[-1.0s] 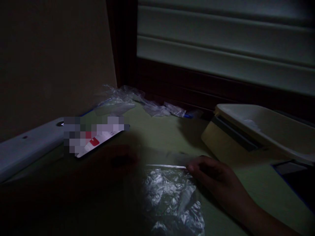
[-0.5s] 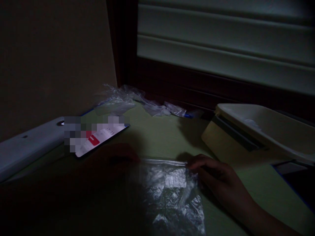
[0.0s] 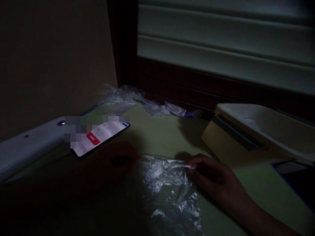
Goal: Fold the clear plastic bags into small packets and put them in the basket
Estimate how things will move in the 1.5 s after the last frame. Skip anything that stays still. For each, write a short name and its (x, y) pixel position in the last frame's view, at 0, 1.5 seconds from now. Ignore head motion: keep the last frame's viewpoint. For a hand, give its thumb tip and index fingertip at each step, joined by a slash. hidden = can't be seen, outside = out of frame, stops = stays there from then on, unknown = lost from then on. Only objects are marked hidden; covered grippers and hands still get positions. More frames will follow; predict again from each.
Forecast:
right hand: (187, 167)/(186, 170) (200, 194)/(185, 173)

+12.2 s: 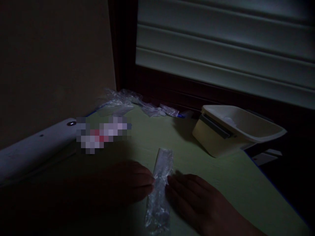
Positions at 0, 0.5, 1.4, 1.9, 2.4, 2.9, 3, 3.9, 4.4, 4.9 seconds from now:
clear plastic bag: (159, 190) (162, 188) (162, 176) (164, 177) (162, 184) (162, 184) (162, 184) (164, 181) (164, 181) (163, 184)
left hand: (148, 191)/(158, 191) (152, 185)/(154, 191) (157, 192)/(149, 194) (155, 184)/(151, 192) (153, 182)/(147, 190) (157, 185)/(157, 184) (157, 185)/(158, 180) (156, 189)/(156, 191) (162, 213)/(159, 192) (153, 183)/(151, 192)
right hand: (178, 201)/(164, 191) (177, 188)/(168, 186) (173, 197)/(164, 199) (172, 188)/(170, 172) (169, 204)/(162, 206) (168, 209)/(163, 209) (168, 210)/(162, 203) (166, 210)/(159, 194) (178, 193)/(165, 193) (175, 198)/(167, 198)

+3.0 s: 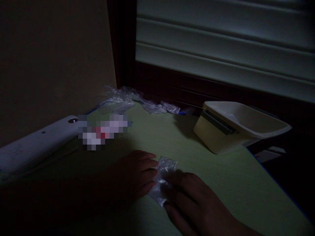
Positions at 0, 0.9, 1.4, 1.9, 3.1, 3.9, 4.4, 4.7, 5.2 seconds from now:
clear plastic bag: (162, 180) (164, 177) (165, 177) (163, 180) (157, 181) (157, 180) (159, 181) (161, 180) (166, 200)
left hand: (157, 181)/(158, 176) (157, 185)/(156, 187) (162, 208)/(159, 188) (153, 179)/(152, 188) (146, 171)/(161, 162) (147, 183)/(157, 183) (148, 186)/(161, 185) (151, 178)/(158, 183) (153, 196)/(162, 196)
right hand: (169, 204)/(163, 198) (166, 205)/(159, 189) (178, 189)/(165, 188) (176, 193)/(167, 194) (169, 204)/(159, 195) (169, 194)/(159, 190) (173, 190)/(164, 194) (176, 185)/(169, 191) (176, 183)/(168, 172)

